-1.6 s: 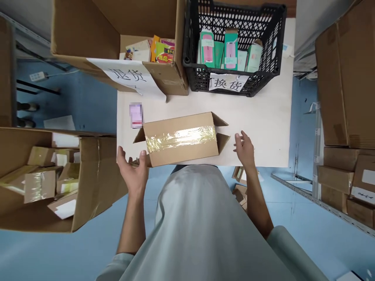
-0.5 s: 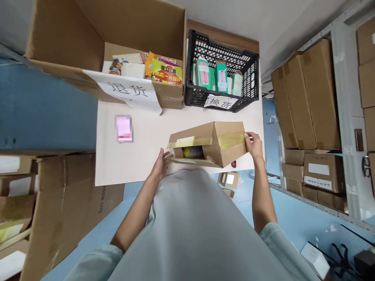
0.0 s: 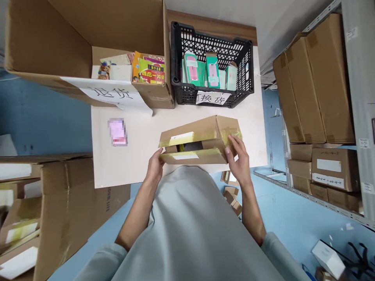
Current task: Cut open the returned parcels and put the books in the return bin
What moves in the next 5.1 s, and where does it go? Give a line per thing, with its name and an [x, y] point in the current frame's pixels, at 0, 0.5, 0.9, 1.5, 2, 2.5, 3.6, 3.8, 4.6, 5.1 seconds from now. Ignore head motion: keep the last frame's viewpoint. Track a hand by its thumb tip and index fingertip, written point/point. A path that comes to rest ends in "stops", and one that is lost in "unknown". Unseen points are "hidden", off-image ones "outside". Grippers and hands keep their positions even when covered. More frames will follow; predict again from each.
long taped cardboard box: [200, 141] [175, 143] [177, 154] [181, 146] [178, 147] [178, 146] [180, 146] [179, 146] stops
yellow and blue book: hidden hidden hidden hidden hidden [146, 151] [146, 151] [145, 147] [161, 142] [163, 144]
clear plastic bag: hidden hidden [156, 152] [156, 152] [156, 152] [156, 152] [156, 152] [159, 148] [169, 147] [169, 147]
left hand: [162, 148]/[166, 148] [144, 154]/[138, 145] [147, 172]/[137, 161] [158, 168]/[137, 156] [154, 175]/[147, 156] [171, 169]/[174, 158] [161, 162]/[140, 144] [166, 154]/[151, 138] [158, 144]/[151, 141] [160, 148]/[155, 147]
right hand: [225, 149]/[225, 135] [213, 143]/[207, 138] [205, 137]/[203, 131] [204, 122]/[204, 123] [204, 124]/[205, 119] [189, 166]/[184, 161] [204, 167]/[209, 149] stops

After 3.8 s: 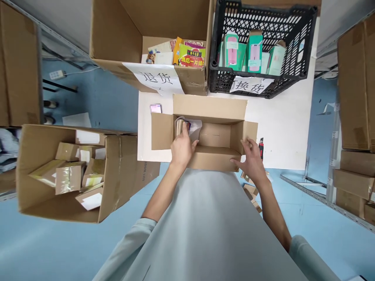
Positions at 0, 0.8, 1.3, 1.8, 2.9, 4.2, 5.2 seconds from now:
long taped cardboard box: [208, 133] [205, 134] [206, 133] [209, 134] [190, 158] stops
yellow and blue book: [182, 127] [194, 126] [196, 128] [203, 127] [181, 119] [189, 118] [194, 120]
clear plastic bag: [194, 130] [201, 131] [201, 131] [207, 136] hidden hidden [154, 125]
left hand: [196, 138]/[185, 122] [189, 128]/[184, 125] [191, 132]/[186, 131] [183, 122]/[181, 120] [175, 124]/[183, 113] [179, 129]/[182, 116] [184, 145]/[198, 125]
right hand: [231, 157]/[239, 140] [232, 157]/[237, 140] [234, 157]/[237, 141] [237, 149]/[240, 136] [219, 121]/[219, 116] [220, 123]/[220, 112] [230, 122]/[223, 115]

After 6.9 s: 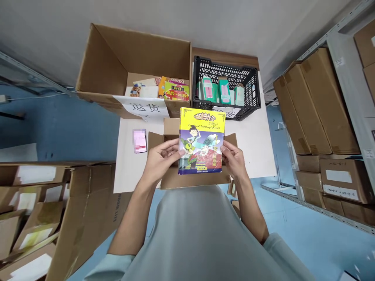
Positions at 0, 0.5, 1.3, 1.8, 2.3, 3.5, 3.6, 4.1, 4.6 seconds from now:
yellow and blue book: [201, 141] [202, 139] [196, 156] [201, 139] [199, 145] [216, 145] [215, 144] [194, 147] [166, 73]
left hand: [187, 152]/[182, 139] [189, 154]/[183, 138] [182, 147]/[177, 152] [186, 152]/[176, 155] [191, 152]/[185, 157] [209, 166]/[219, 157] [206, 162]/[214, 151] [179, 160]/[171, 134] [134, 92]/[111, 63]
right hand: [221, 146]/[215, 139] [221, 148]/[216, 137] [222, 154]/[219, 154] [221, 152]/[225, 151] [221, 151]/[221, 151] [203, 148]/[202, 146] [204, 150]/[203, 146] [199, 144]/[201, 142] [198, 78]/[200, 74]

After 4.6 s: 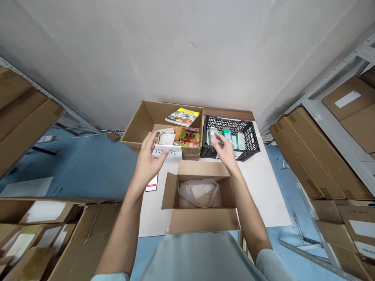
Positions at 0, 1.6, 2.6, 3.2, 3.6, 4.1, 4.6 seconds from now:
long taped cardboard box: [200, 195] [278, 259] hidden hidden hidden hidden hidden
left hand: [170, 148]/[159, 131] [232, 225]/[228, 206] outside outside [262, 261]/[252, 246] [128, 271]/[139, 251] outside
right hand: [211, 136]/[212, 132] outside/[288, 270] unknown

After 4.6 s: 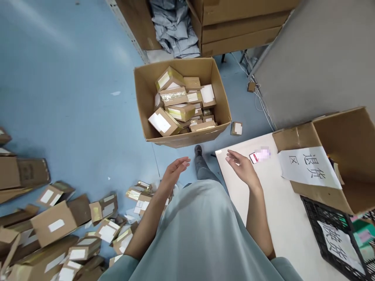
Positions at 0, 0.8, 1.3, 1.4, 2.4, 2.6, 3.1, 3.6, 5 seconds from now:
small parcel with white labels: [163, 123] [162, 121] [163, 123] [163, 124] [244, 163] [249, 182] [258, 184] [257, 189] [259, 189]
left hand: [189, 161]/[190, 159] [160, 115]/[158, 115] unknown
right hand: [226, 158]/[225, 151] [176, 120]/[180, 122] [170, 120]/[174, 124] [170, 119]/[173, 123] [260, 169]/[264, 171] [268, 185]/[269, 185] [275, 192]/[280, 189] [269, 180]/[272, 177] [178, 95]/[185, 96]

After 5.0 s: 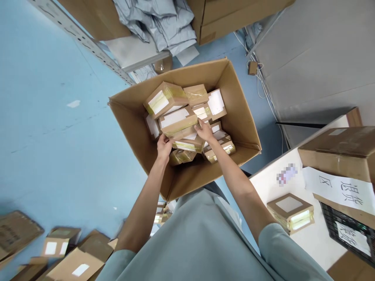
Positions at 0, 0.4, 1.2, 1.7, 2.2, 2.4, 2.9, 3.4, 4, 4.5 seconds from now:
parcel with shiny tape: [179, 123] [227, 146] [337, 265] [300, 232] stops
parcel with yellow tape and white labels: [189, 142] [189, 142] [189, 142] [189, 142] [189, 142] [189, 142] [193, 137] [190, 137] [299, 185] outside
left hand: [176, 139]/[172, 132] [217, 165]/[211, 156] outside/[317, 270] [304, 254]/[293, 243] [292, 222]/[279, 208] [252, 191]/[244, 182] [184, 147]/[179, 142] [181, 145]/[175, 135] [275, 192]/[270, 178] outside
right hand: [190, 123]/[195, 117] [250, 150]/[247, 136] [346, 258]/[347, 250] [307, 222]/[306, 213] [307, 211]/[302, 200] [272, 188]/[267, 179] [207, 148]/[207, 147] [208, 140]/[210, 135] [346, 218]/[340, 201] outside

